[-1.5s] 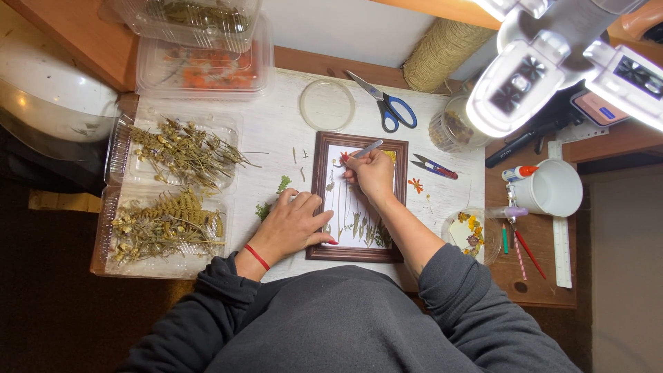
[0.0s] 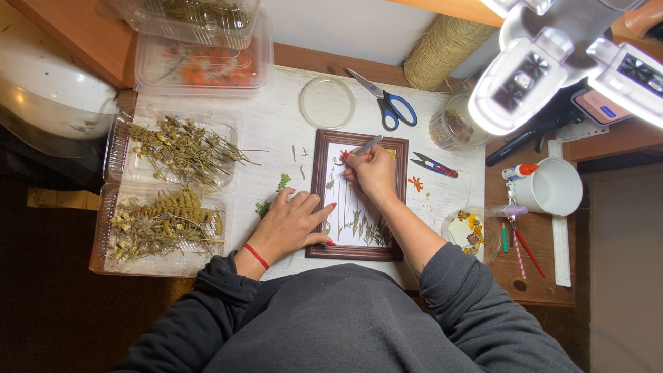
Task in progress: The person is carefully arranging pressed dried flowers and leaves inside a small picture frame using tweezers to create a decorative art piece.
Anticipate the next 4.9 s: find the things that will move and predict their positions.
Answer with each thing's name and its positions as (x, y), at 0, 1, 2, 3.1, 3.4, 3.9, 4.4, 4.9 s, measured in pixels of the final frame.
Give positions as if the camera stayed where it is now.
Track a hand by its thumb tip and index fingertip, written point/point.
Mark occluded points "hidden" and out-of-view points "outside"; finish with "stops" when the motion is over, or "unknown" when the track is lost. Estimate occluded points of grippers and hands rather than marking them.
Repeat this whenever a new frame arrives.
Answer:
metal tweezers: (364, 148) (348, 166) (342, 154) (428, 225) (439, 238) (432, 246) (444, 257) (448, 248)
left hand: (330, 244)/(331, 205) (327, 255)/(322, 216) (314, 263)/(305, 227) (295, 250)/(284, 251) (281, 263)/(275, 250) (283, 262)/(279, 250) (290, 271)/(289, 258) (296, 265)/(298, 262)
right hand: (348, 155)/(351, 155) (353, 176)/(350, 168) (343, 167)/(341, 170) (433, 221)/(416, 231) (439, 242)/(422, 249) (429, 248)/(416, 257) (446, 256)/(426, 267) (434, 248)/(428, 244)

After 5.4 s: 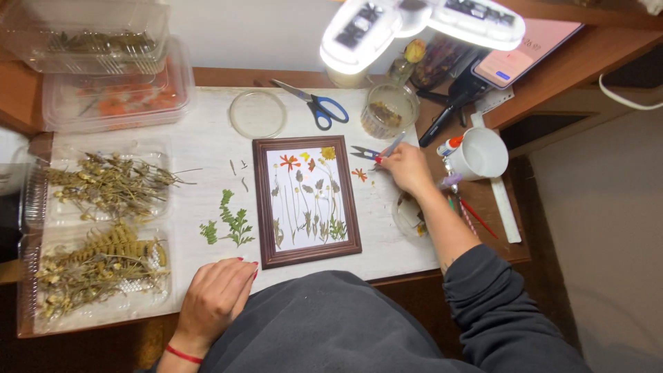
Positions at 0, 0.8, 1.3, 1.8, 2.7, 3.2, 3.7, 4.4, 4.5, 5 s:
metal tweezers: (390, 150) (383, 150) (331, 149) (299, 152) (299, 151) (298, 155) (296, 155) (305, 149) (312, 149) (388, 169)
small orange pressed flower: (359, 174) (358, 171) (311, 179) (281, 182) stops
left hand: (251, 276)/(253, 265) (249, 268)/(250, 253) (250, 273)/(252, 258) (260, 266)/(267, 252) (288, 271)/(291, 239) (292, 272)/(290, 240) (292, 272)/(290, 240) (292, 270)/(291, 242) (291, 271)/(290, 243) (240, 261)/(241, 238)
right hand: (383, 160)/(387, 158) (375, 158)/(378, 157) (328, 161)/(328, 159) (295, 165)/(296, 162) (294, 164)/(294, 162) (294, 168)/(295, 166) (292, 169)/(295, 166) (301, 164)/(302, 158) (308, 162)/(309, 155) (377, 175)/(378, 171)

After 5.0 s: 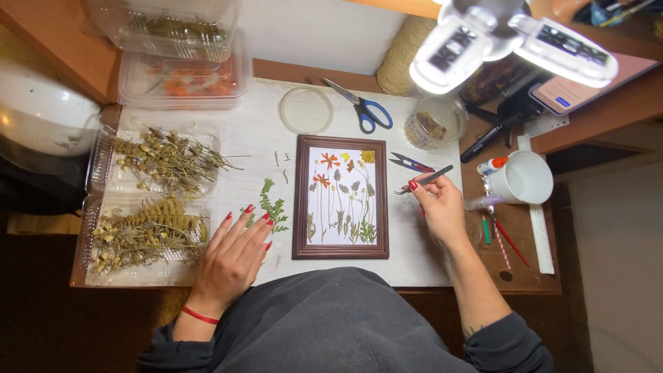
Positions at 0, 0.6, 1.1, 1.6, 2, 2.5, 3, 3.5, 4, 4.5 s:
metal tweezers: (426, 180) (340, 147) (326, 146) (324, 146) (324, 146) (322, 146) (320, 146) (318, 146) (325, 146) (333, 153)
left hand: (269, 248)/(273, 226) (310, 259)/(312, 228) (315, 262)/(314, 228) stops
right hand: (413, 185)/(415, 180) (335, 159)/(336, 152) (323, 160)/(323, 153) (321, 161)/(321, 155) (321, 160)/(320, 154) (321, 160)/(320, 156) (318, 161)/(317, 156) (317, 161)/(317, 157) (323, 161)/(324, 156) (327, 167)/(328, 162)

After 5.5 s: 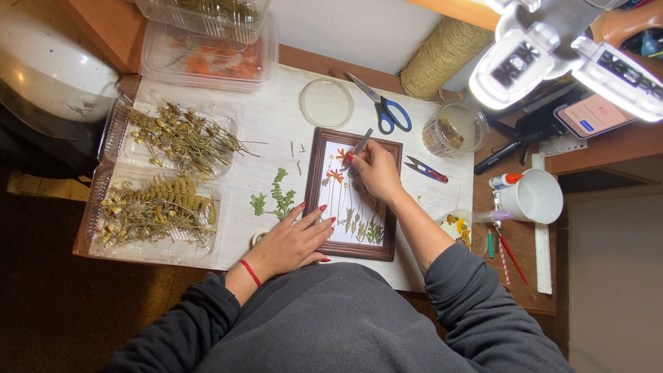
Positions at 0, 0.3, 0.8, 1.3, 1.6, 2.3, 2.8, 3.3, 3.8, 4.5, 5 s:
metal tweezers: (359, 146) (356, 146) (360, 147) (360, 147) (363, 148) (362, 150) (368, 146) (379, 153) (380, 165) (372, 153) (365, 182)
left hand: (326, 261)/(330, 228) (328, 262)/(331, 228) (327, 261)/(331, 228) (327, 260)/(331, 228) (327, 261)/(330, 227) (327, 260)/(331, 227) (328, 261)/(331, 226) (327, 261)/(331, 227) (326, 258)/(332, 230) (326, 258)/(330, 228) (317, 249)/(319, 216)
right hand: (354, 158)/(355, 154) (351, 158)/(352, 154) (351, 158)/(353, 157) (350, 158)/(353, 156) (352, 158)/(354, 158) (352, 160)/(355, 160) (356, 156)/(360, 153) (369, 163)/(372, 157) (369, 174)/(375, 170) (362, 164)/(367, 158) (357, 194)/(360, 189)

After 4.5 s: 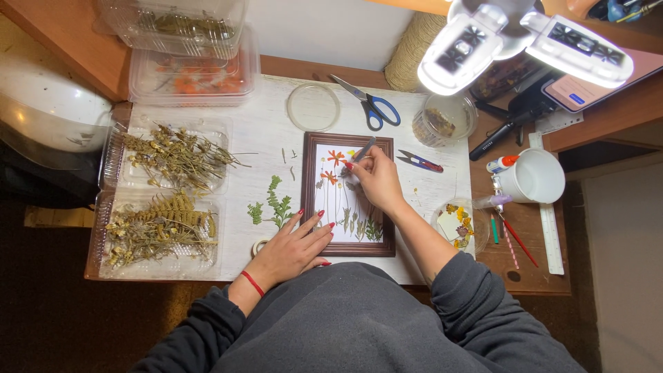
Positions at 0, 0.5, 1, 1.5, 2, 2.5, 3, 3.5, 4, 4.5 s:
metal tweezers: (360, 154) (357, 184) (360, 156) (359, 154) (359, 156) (359, 154) (354, 152) (345, 163) (350, 151) (343, 160)
left hand: (327, 263)/(329, 233) (317, 255)/(315, 223) (324, 263)/(331, 235) (324, 264)/(332, 237) (322, 259)/(332, 227) (325, 262)/(331, 230) stops
right hand: (353, 166)/(357, 160) (350, 196)/(353, 191) (351, 169)/(358, 165) (350, 166)/(357, 162) (351, 167)/(355, 161) (350, 167)/(354, 161) (348, 164)/(351, 159) (337, 175)/(345, 169) (343, 163)/(348, 157) (335, 172)/(341, 169)

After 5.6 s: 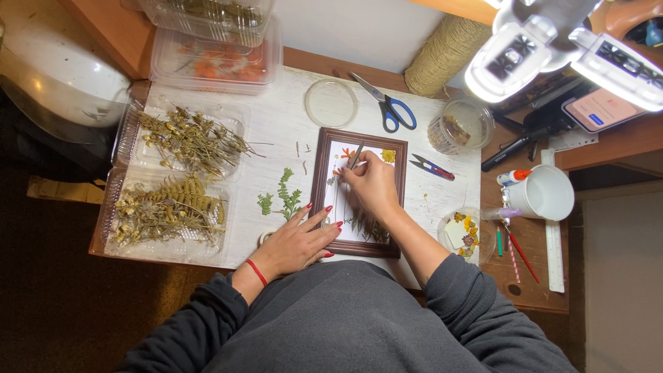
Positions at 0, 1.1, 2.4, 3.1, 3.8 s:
metal tweezers: (353, 160) (355, 156) (358, 157) (376, 176) (392, 171)
left hand: (328, 255)/(337, 229) (331, 256)/(338, 231) (331, 256)/(337, 229) (329, 256)/(337, 229) (320, 246)/(324, 216)
right hand: (343, 169)/(351, 163) (345, 168)/(354, 170) (347, 169)/(355, 170) (363, 186)/(369, 186) (382, 181)/(385, 182)

